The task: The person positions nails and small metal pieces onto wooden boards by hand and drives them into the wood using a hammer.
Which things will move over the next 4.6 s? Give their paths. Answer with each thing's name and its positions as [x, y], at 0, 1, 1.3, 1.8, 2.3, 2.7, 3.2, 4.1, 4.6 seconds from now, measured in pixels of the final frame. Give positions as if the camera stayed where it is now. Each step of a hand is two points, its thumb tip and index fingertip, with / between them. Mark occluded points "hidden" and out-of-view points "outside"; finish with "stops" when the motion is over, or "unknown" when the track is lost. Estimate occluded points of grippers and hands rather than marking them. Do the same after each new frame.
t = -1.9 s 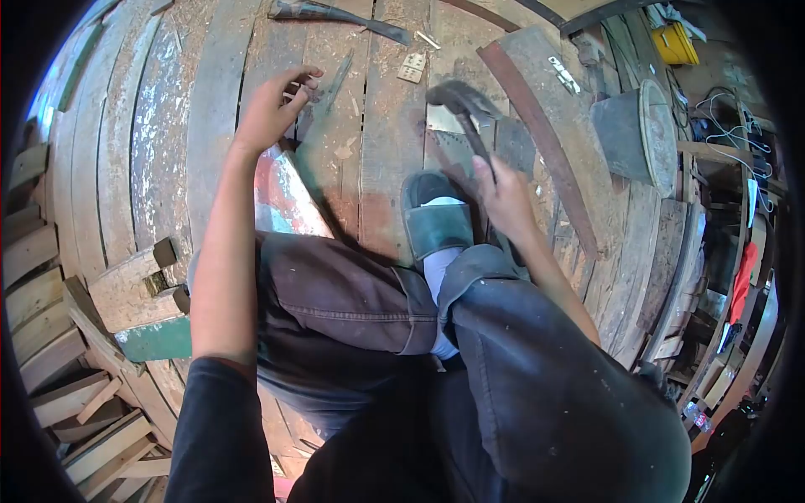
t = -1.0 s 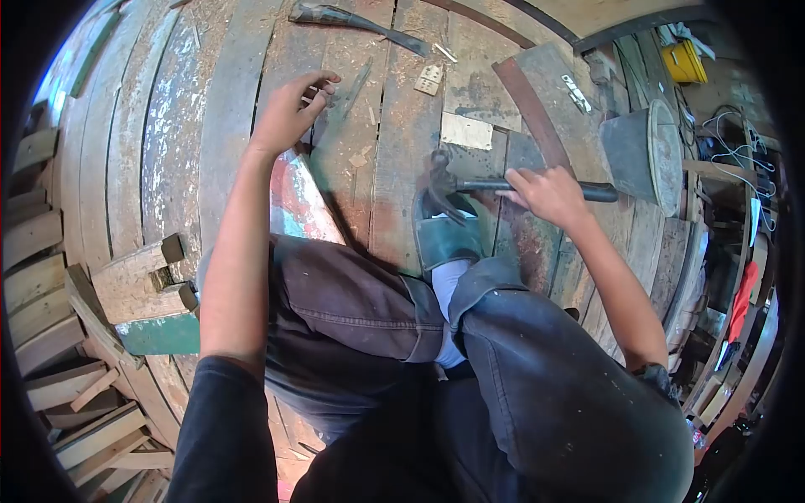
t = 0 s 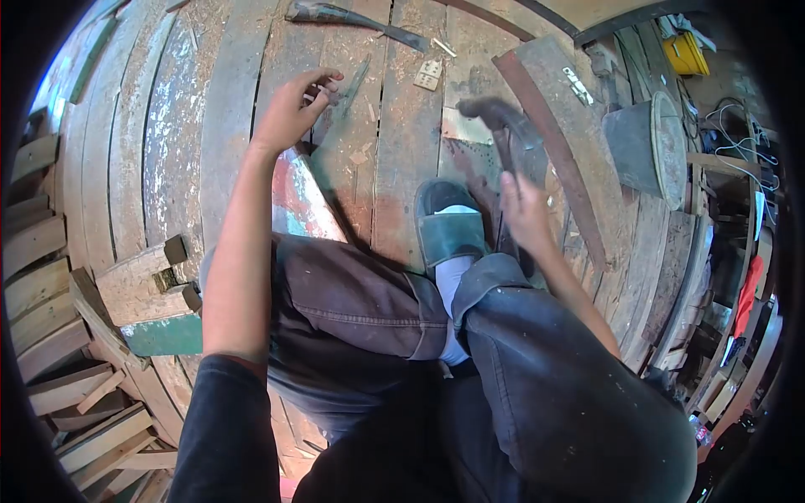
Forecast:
claw hammer with black grip: [506, 158] [496, 165] [504, 160] [505, 150] [522, 157] [505, 158] [532, 150] [511, 153] [497, 167]
right hand: [504, 176]/[502, 184] [489, 187]/[489, 198] [498, 181]/[496, 193] [500, 172]/[502, 178] [514, 178]/[509, 191] [499, 175]/[505, 176] [526, 168]/[523, 174] [508, 171]/[515, 173] [493, 186]/[499, 183]

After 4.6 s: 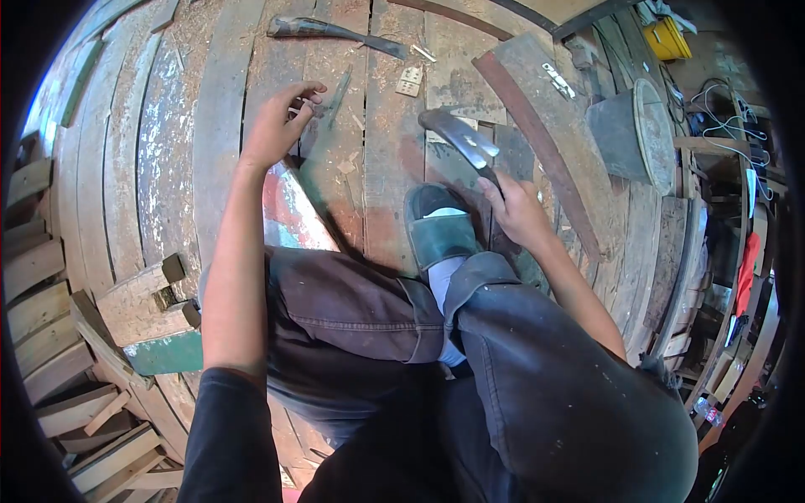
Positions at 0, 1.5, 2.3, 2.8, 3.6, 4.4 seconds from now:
claw hammer with black grip: [482, 167] [497, 151] [521, 195] [507, 176] [516, 178] [505, 181]
right hand: [478, 186]/[485, 183] [490, 164]/[491, 174] [520, 193]/[514, 214] [504, 188]/[502, 192] [513, 191]/[507, 200] [508, 185]/[501, 205]

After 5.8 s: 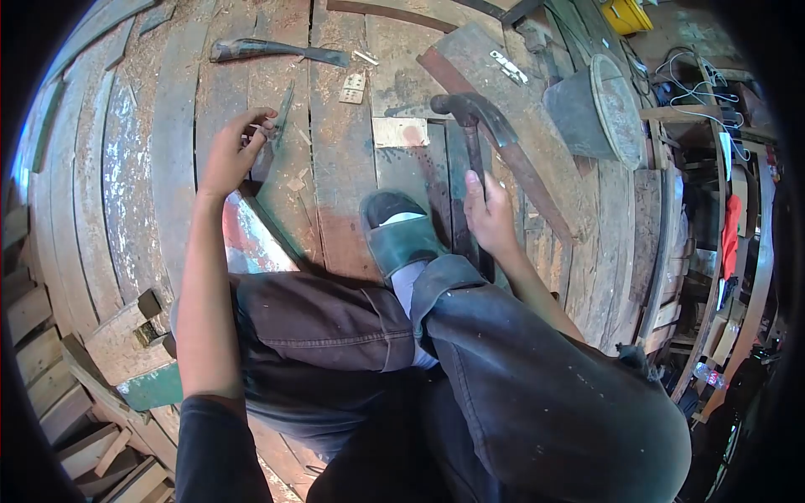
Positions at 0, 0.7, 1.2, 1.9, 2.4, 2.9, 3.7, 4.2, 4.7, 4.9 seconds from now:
claw hammer with black grip: [475, 158] [456, 166] [468, 165] [469, 169] [385, 211] [385, 211] [385, 211] [385, 211] [415, 202] [425, 199]
left hand: [259, 134]/[271, 112] [259, 137]/[271, 115] [261, 135]/[271, 113] [257, 135]/[266, 114] [268, 132]/[276, 115] [270, 133]/[276, 116] [283, 130]/[287, 115] [273, 123]/[280, 109] stops
right hand: [465, 176]/[462, 189] [455, 182]/[460, 182] [468, 175]/[465, 175] [469, 178]/[476, 179] [491, 180]/[495, 175] [414, 156]/[417, 128] [430, 148]/[424, 120] [422, 171]/[416, 138] [434, 177]/[424, 140] [434, 178]/[423, 142]

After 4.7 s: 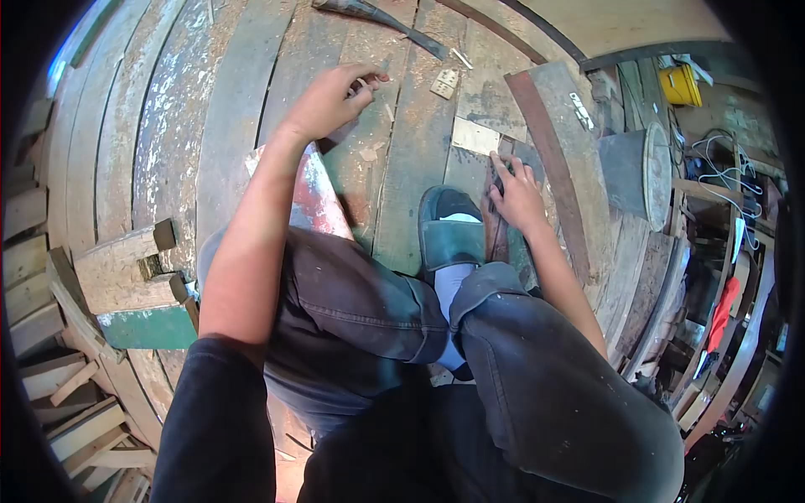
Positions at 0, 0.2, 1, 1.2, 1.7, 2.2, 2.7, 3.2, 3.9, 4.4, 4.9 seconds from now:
claw hammer with black grip: [517, 208] [521, 208] [533, 209] [540, 201] [555, 184] [541, 182] [508, 172] [503, 173] [550, 209] [560, 226] [560, 226]
left hand: [373, 86]/[383, 75] [372, 88]/[381, 75] [367, 92]/[380, 79] [370, 94]/[380, 81] [374, 99]/[384, 87] [371, 99]/[381, 85] [372, 97]/[379, 86] [369, 95]/[377, 81] [368, 93]/[374, 81] [369, 95]/[379, 85] [392, 102]/[403, 93]
right hand: [495, 189]/[495, 152] [494, 189]/[494, 154] [521, 220]/[528, 214] [525, 216]/[529, 211] [527, 192]/[530, 186] [523, 188]/[525, 193] [487, 178]/[492, 177] [490, 182]/[501, 183] [538, 214]/[542, 216] [580, 226]/[573, 225] [611, 267]/[612, 264]

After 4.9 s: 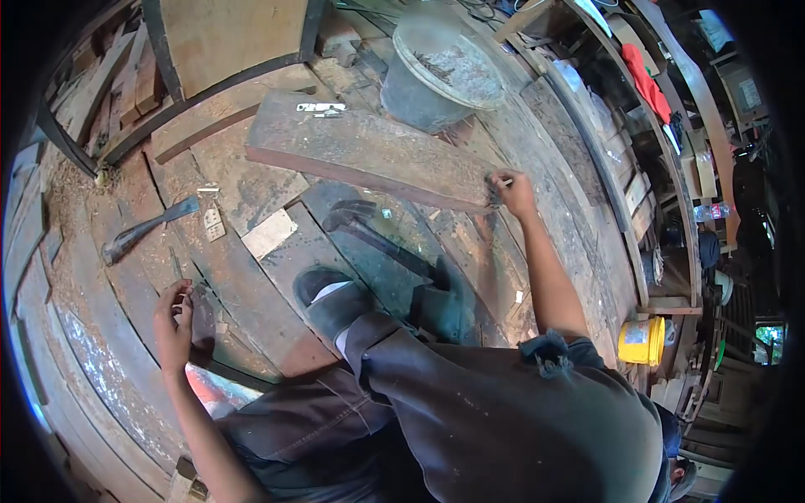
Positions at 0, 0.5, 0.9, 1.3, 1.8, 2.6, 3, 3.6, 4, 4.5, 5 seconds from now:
claw hammer with black grip: [381, 241] [381, 241] [381, 241] [381, 241] [381, 241] [381, 241] [381, 241] [381, 241] [381, 241] [381, 241] [370, 226]
small metal nail: hidden hidden [335, 261] [335, 297] [342, 291] [338, 294] [338, 294] [337, 302] [337, 301] [344, 302] hidden
left hand: [186, 299]/[186, 284] [186, 302]/[187, 286] [262, 307]/[241, 260] [341, 311]/[309, 259] [340, 309]/[312, 263] [324, 308]/[295, 269] [330, 309]/[295, 267] [331, 310]/[300, 269] [331, 309]/[309, 270] [344, 316]/[332, 279] [232, 243]/[219, 218]
right hand: [495, 179]/[494, 175] [474, 181]/[479, 178] [359, 253]/[354, 242] [351, 293]/[351, 274] [355, 291]/[356, 276] [358, 294]/[358, 283] [357, 295]/[356, 285] [350, 310]/[350, 294] [353, 305]/[352, 292] [355, 303]/[353, 289] [389, 245]/[395, 232]

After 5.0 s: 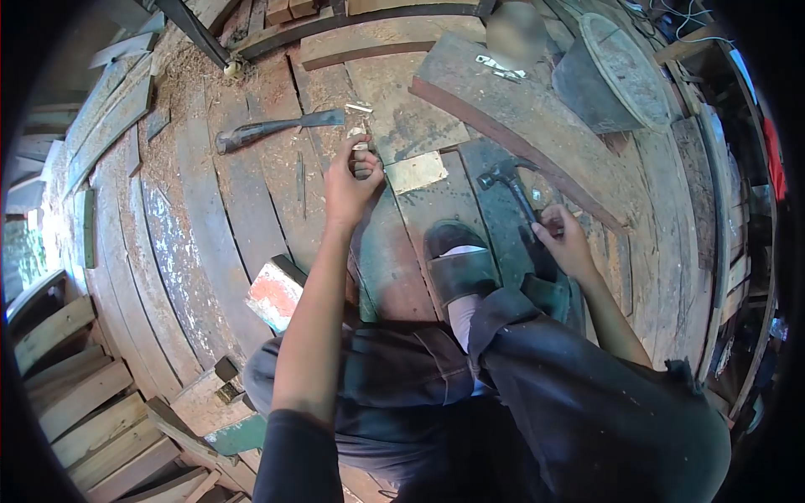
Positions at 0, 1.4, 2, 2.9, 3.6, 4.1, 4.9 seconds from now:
claw hammer with black grip: [522, 201] [523, 201] [452, 179] [436, 184] stops
right hand: [534, 227]/[543, 217] [530, 224]/[536, 217] [465, 202]/[470, 201] [452, 207]/[462, 205] [454, 212]/[464, 207] [451, 208]/[461, 200] [453, 214]/[464, 206]

